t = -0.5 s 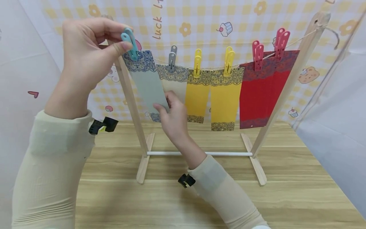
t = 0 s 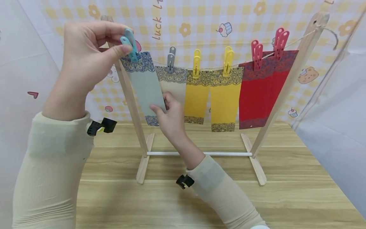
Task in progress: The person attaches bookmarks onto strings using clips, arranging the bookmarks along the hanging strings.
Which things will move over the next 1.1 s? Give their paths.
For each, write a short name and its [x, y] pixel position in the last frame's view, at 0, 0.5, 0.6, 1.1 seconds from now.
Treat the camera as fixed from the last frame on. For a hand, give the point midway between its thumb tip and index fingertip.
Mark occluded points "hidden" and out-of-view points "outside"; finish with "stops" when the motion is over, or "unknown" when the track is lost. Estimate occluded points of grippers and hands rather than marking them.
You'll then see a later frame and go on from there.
right hand: [149, 104] [150, 105] [149, 106] [156, 108]

